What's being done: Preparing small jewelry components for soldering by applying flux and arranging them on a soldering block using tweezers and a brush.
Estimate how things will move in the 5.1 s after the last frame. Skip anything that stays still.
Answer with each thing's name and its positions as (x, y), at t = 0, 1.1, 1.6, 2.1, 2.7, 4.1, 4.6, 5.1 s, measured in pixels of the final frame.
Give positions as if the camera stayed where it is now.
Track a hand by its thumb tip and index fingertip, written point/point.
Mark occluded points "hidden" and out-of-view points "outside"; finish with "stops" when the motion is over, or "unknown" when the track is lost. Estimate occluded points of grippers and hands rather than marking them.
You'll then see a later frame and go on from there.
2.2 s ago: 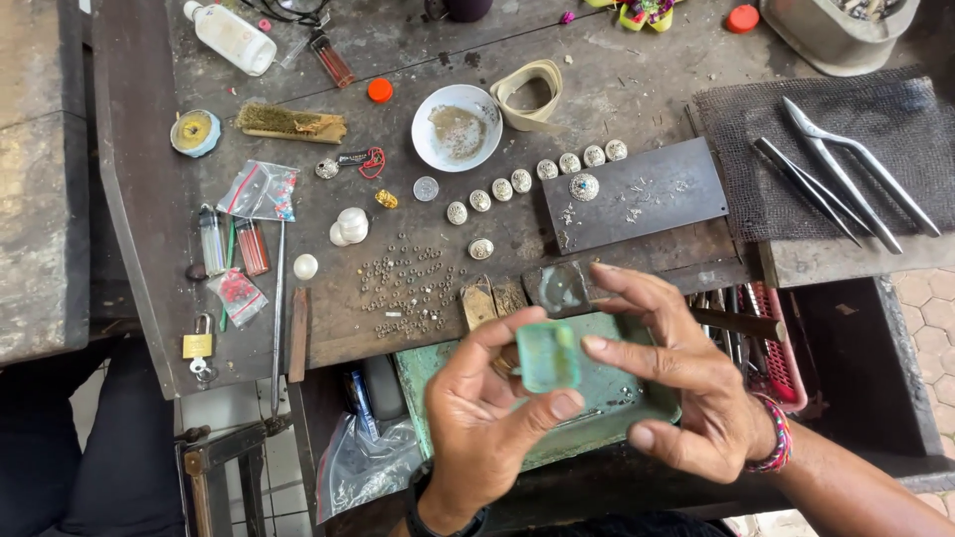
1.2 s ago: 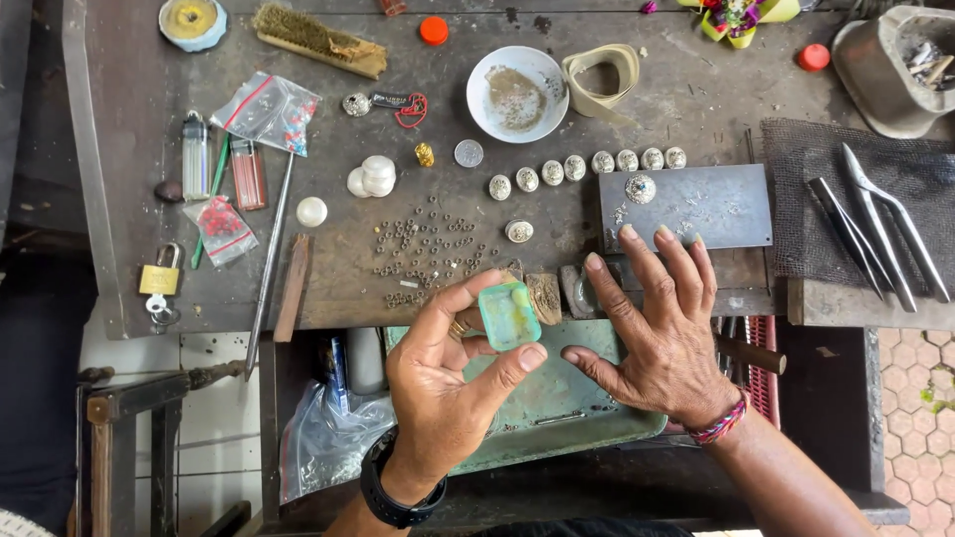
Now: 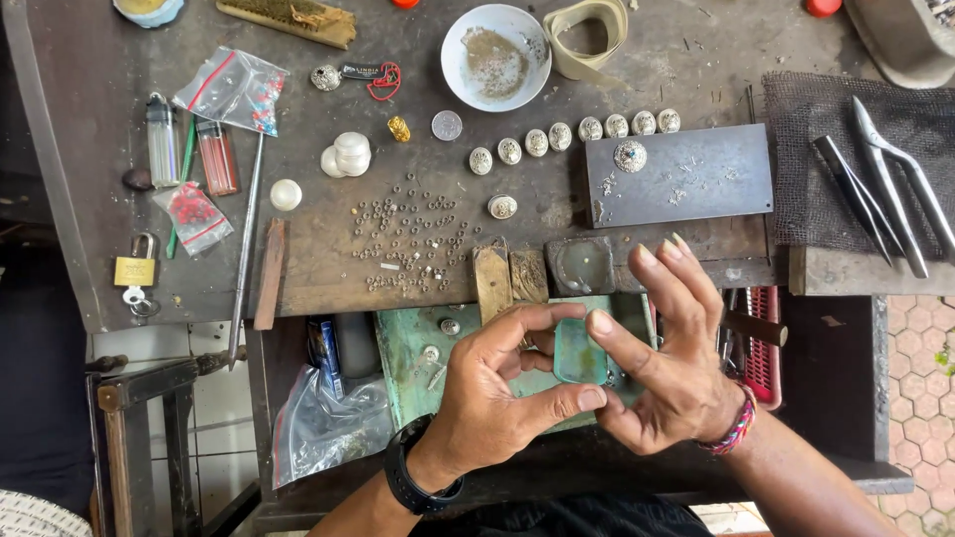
small green square plastic container: (580, 352) (565, 351) (561, 347) (517, 315) (516, 316) (565, 345) (515, 315) (500, 307)
left hand: (598, 396)/(582, 314) (583, 393)/(566, 314) (580, 391)/(561, 308) (539, 353)/(508, 275) (538, 359)/(508, 279) (583, 388)/(563, 309) (539, 357)/(508, 279) (523, 345)/(491, 272)
right hand: (603, 404)/(596, 319) (597, 364)/(581, 328) (615, 418)/(587, 349) (558, 347)/(588, 241) (551, 349)/(560, 259) (632, 382)/(599, 341) (617, 327)/(645, 268) (588, 296)/(622, 242)

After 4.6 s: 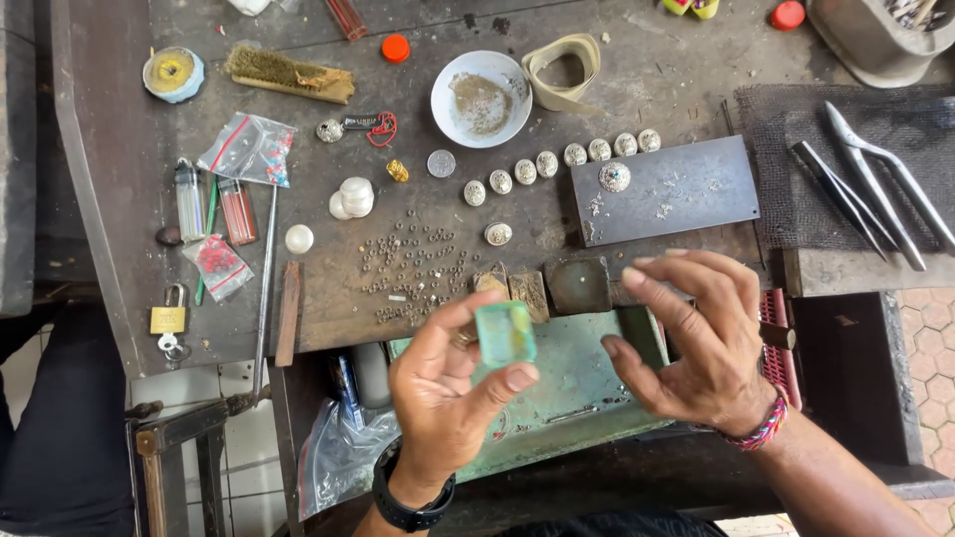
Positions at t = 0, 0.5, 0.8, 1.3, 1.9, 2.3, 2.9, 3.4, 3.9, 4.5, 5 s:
small green square plastic container: (506, 334) (494, 327) (496, 328) (502, 332) (502, 333) (501, 336) (506, 334) (556, 363) (546, 357) (548, 360) (532, 351)
left hand: (531, 372)/(498, 301) (515, 362)/(482, 295) (514, 363)/(482, 296) (519, 369)/(488, 298) (520, 371)/(487, 300) (518, 375)/(487, 302) (527, 371)/(496, 300) (576, 400)/(552, 325) (569, 400)/(542, 325) (572, 403)/(546, 322) (554, 392)/(522, 317)
right hand: (608, 339)/(627, 281) (581, 311)/(606, 258) (576, 310)/(606, 264) (569, 316)/(609, 277) (543, 343)/(574, 252) (546, 322)/(544, 259) (565, 349)/(569, 316) (576, 392)/(553, 329) (633, 416)/(614, 315) (694, 452)/(604, 326) (602, 387)/(601, 315)

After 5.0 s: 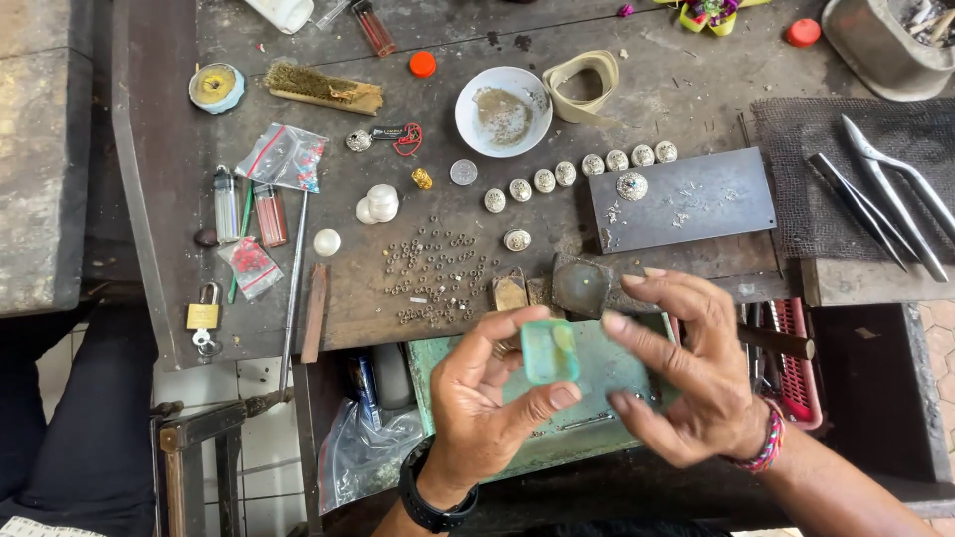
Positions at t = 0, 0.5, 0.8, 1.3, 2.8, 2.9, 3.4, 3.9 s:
small green square plastic container: (549, 352) (524, 324) (529, 328) (592, 301) (587, 289) stops
small dark square metal dish: (580, 285) (584, 284) (607, 293) (684, 289) (652, 342) (610, 412) (580, 469) (243, 143)
left hand: (571, 389)/(540, 317) (551, 349)/(517, 292) (556, 350)/(523, 296) (631, 324)/(593, 270) (566, 472)/(526, 412) (582, 504)/(528, 415) (589, 524)/(564, 436) (266, 158)/(215, 133)
right hand: (617, 388)/(617, 317) (595, 320)/(614, 258) (618, 325)/(644, 270) (693, 321)/(717, 274) (672, 395)/(683, 341) (642, 452)/(634, 386) (607, 498)/(594, 430) (622, 415)/(617, 370)

